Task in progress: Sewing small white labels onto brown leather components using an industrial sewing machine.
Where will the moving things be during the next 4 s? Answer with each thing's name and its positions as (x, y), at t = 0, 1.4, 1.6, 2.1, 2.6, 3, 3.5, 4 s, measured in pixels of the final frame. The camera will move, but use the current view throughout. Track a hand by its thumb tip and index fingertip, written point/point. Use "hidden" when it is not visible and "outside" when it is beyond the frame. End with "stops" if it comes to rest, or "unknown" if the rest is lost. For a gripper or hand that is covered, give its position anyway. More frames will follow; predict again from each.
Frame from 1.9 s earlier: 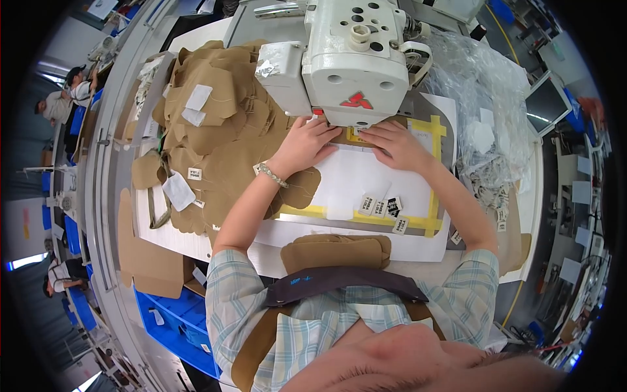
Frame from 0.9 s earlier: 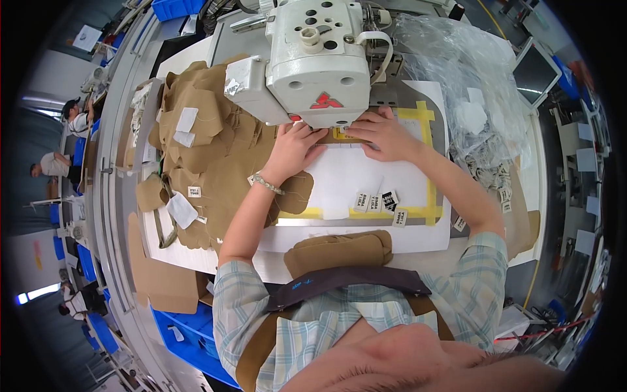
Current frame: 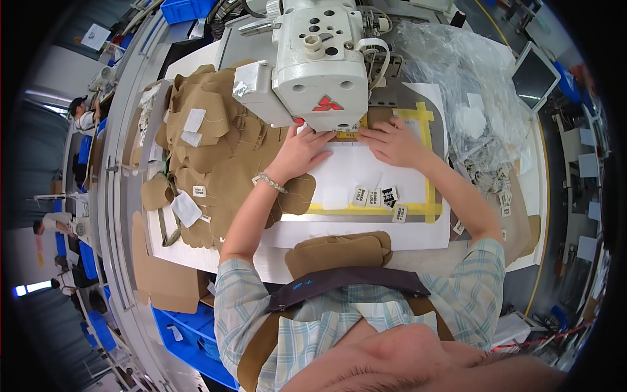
left hand: (327, 152)/(332, 133) (333, 155)/(342, 139) (332, 154)/(341, 139) (329, 145)/(336, 131) (324, 150)/(330, 132) (319, 142)/(307, 127) (327, 139)/(317, 133) (324, 135)/(319, 126)
right hand: (373, 148)/(362, 138) (362, 157)/(358, 148) (364, 155)/(361, 149) (370, 140)/(371, 138) (374, 141)/(375, 139) (386, 149)/(385, 147) (386, 138)/(386, 135) (377, 132)/(375, 123)

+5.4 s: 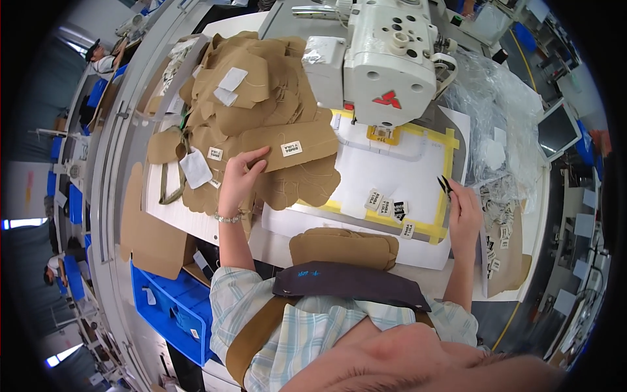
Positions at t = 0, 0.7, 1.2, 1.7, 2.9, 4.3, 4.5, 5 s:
brown leather piece with white label: (289, 147) (285, 147) (286, 148) (285, 156) (275, 160) stops
black thread snips: (447, 189) (521, 157) (525, 217) (409, 180) (457, 173) (456, 180) stops
small white label: hidden hidden hidden hidden hidden (391, 162) (386, 152) (381, 132)
left hand: (263, 163)/(266, 149) (259, 164)/(260, 148) (262, 164)/(263, 148) (261, 173)/(262, 156) (332, 171)/(342, 156) (379, 167)/(386, 165) (369, 161)/(377, 158) (364, 166)/(378, 147)
right hand: (452, 195)/(450, 182) (511, 166)/(517, 153) (525, 223)/(528, 217) (423, 188)/(422, 162) (455, 178)/(462, 162) (395, 160)/(400, 166) (401, 157)/(403, 147) (392, 164)/(390, 147)

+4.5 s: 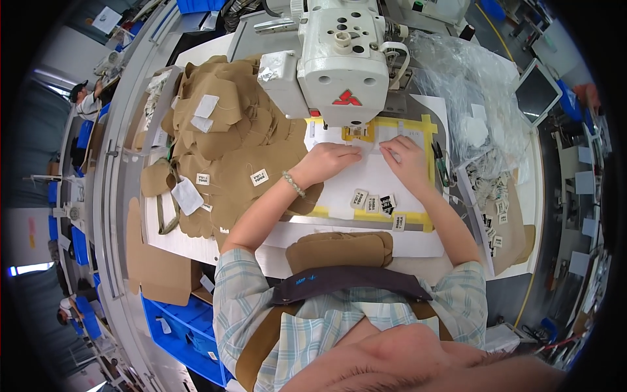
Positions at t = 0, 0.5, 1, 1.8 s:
small white label: (364, 150) (357, 132) stops
left hand: (350, 162)/(357, 157) (347, 167)/(357, 146) stops
right hand: (381, 152)/(382, 142) (374, 161)/(369, 144) stops

